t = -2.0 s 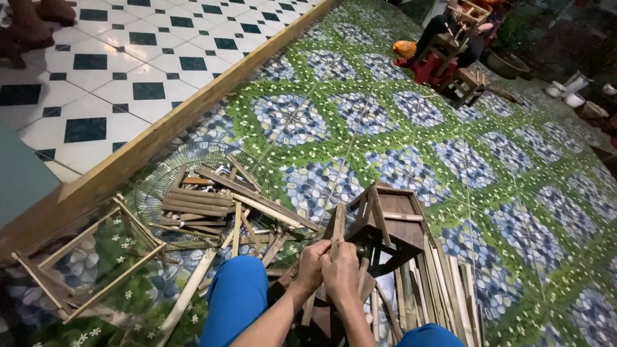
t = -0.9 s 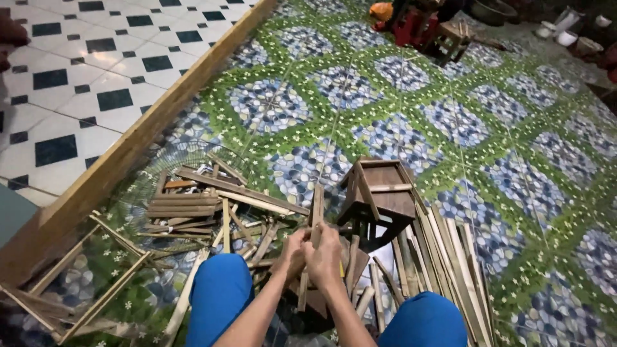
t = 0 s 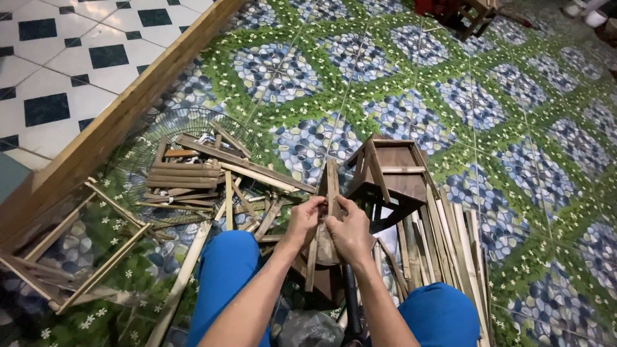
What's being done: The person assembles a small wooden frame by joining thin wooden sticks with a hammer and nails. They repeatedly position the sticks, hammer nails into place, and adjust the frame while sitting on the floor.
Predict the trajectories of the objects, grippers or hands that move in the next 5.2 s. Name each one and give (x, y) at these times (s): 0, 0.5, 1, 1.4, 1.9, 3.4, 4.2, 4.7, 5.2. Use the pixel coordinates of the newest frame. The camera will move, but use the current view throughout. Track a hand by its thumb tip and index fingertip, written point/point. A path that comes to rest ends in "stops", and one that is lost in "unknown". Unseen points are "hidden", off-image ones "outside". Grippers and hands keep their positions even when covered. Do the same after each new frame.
small wooden stick frame: (331, 214) (332, 215) (332, 214) (327, 214) (326, 217) (315, 210) (309, 208) stops
left hand: (319, 207)/(327, 199) (328, 212)/(337, 207) (331, 213)/(340, 207) (326, 217)/(334, 212) (325, 218)/(333, 211) (321, 208)/(327, 208) (317, 206)/(321, 205) (317, 201)/(319, 206) (321, 201)/(326, 205)
right hand: (329, 219)/(337, 196) (318, 216)/(333, 202) (327, 216)/(337, 205) (326, 215)/(322, 206) (326, 216)/(328, 208) (318, 216)/(317, 210) (311, 220)/(312, 210) stops

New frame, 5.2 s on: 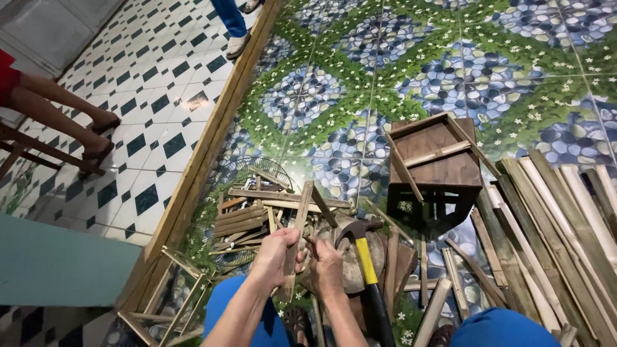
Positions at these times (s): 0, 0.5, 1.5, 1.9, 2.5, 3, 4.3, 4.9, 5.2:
small wooden stick frame: (296, 241) (299, 242) (298, 243) (298, 243) (298, 243) (299, 243) (303, 243) (306, 241) (314, 242)
left hand: (298, 233)/(301, 237) (301, 241)/(308, 234) (300, 241)/(306, 239) (300, 240)/(306, 236) (299, 241)/(306, 236) (300, 241)/(309, 237) (304, 238)/(311, 236) (306, 242)/(317, 254) (316, 246)/(315, 257)
right hand: (308, 252)/(307, 241) (306, 250)/(307, 240) (313, 249)/(308, 239) (316, 254)/(307, 240) (316, 252)/(308, 237) (307, 249)/(308, 248) (306, 248)/(304, 242) (315, 243)/(310, 240) (327, 237)/(322, 255)

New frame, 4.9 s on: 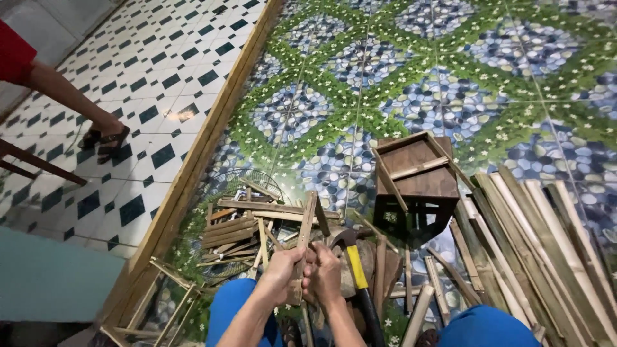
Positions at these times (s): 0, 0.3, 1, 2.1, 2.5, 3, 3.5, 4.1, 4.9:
claw hammer with yellow and black handle: (358, 273) (358, 273) (358, 273) (377, 248) (324, 245) (321, 233) (320, 233) (332, 230) (334, 235)
left hand: (304, 249)/(314, 259) (314, 252)/(313, 262) (307, 249)/(312, 254) (308, 257)/(308, 260) (302, 257)/(309, 259) (299, 256)/(304, 255) (304, 263)/(305, 261) (297, 262)/(300, 260) (302, 261)/(309, 256)
right hand: (311, 250)/(306, 248) (323, 244)/(318, 262) (319, 245)/(310, 255) (373, 256)/(379, 249) (323, 258)/(327, 238) (321, 247)/(319, 223) (318, 248)/(317, 239) (330, 249)/(325, 226) (322, 251)/(322, 236)

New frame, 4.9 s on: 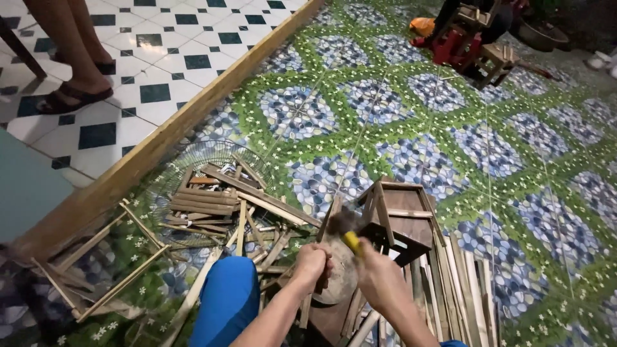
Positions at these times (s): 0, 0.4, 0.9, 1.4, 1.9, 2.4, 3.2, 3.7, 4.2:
small wooden stick frame: (323, 245) (321, 244) (318, 245) (316, 245) (308, 247) (312, 246) (329, 248) hidden hidden
claw hammer with yellow and black handle: (355, 245) (349, 244) (369, 241) (337, 278) stops
left hand: (320, 257)/(331, 256) (321, 256)/(329, 259) (315, 259)/(317, 263) (314, 248)/(316, 255) (309, 252)/(311, 260) (312, 252)/(313, 260) (300, 253)/(298, 260) (261, 261)/(254, 252) (255, 262)/(253, 264)
right hand: (360, 256)/(356, 243) (358, 258)/(349, 252) (367, 251)/(368, 233) (331, 271)/(334, 252) (315, 246)/(312, 236) (320, 243)/(317, 249) (330, 252)/(331, 248) unknown

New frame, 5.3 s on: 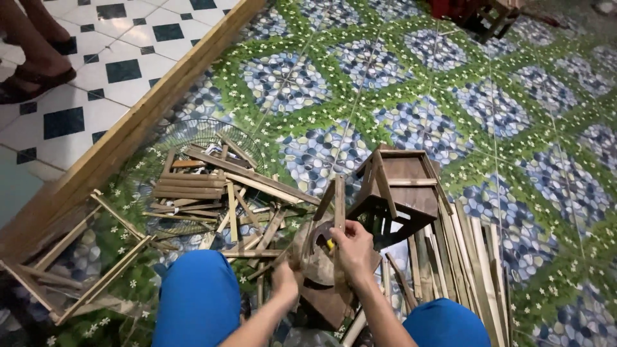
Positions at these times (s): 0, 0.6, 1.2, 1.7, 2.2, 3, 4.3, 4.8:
small wooden stick frame: (336, 227) (327, 240) (330, 239) (330, 239) (332, 240) (333, 240) (328, 242) (321, 242)
left hand: (296, 270)/(297, 265) (312, 276)/(312, 279) (317, 238)/(324, 231) (319, 239)/(328, 229) (322, 244)/(334, 239) (333, 252)/(341, 241) (332, 237)/(335, 241) (323, 235)/(322, 242)
right hand: (333, 229)/(337, 225) (321, 236)/(323, 241) (330, 234)/(328, 236) (328, 232)/(330, 231) (332, 231)/(333, 229) (337, 231)/(336, 232) (333, 234)/(335, 236) (336, 227)/(335, 235)

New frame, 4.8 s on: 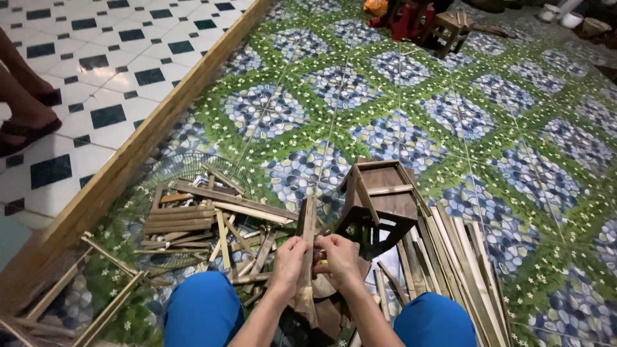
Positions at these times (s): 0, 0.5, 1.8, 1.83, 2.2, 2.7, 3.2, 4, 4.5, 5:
small wooden stick frame: (307, 255) (326, 250) (327, 243) (327, 243) (329, 243) (330, 243) (328, 243) (316, 246) (302, 256) (296, 257)
left hand: (307, 248)/(306, 255) (302, 227)/(297, 223) (299, 214)/(309, 214) (300, 213)/(308, 216) (298, 212)/(307, 201) (301, 210)/(309, 201) (304, 203)/(306, 216) (308, 194)/(307, 198) (304, 197)/(305, 197) (306, 200)/(308, 198)
right hand: (319, 240)/(320, 247) (327, 235)/(321, 244) (324, 222)/(320, 228) (324, 222)/(320, 228) (327, 224)/(324, 229) (328, 224)/(323, 229) (325, 222)/(321, 228) (312, 222)/(309, 230) (307, 226)/(306, 229) (343, 278)/(341, 261)

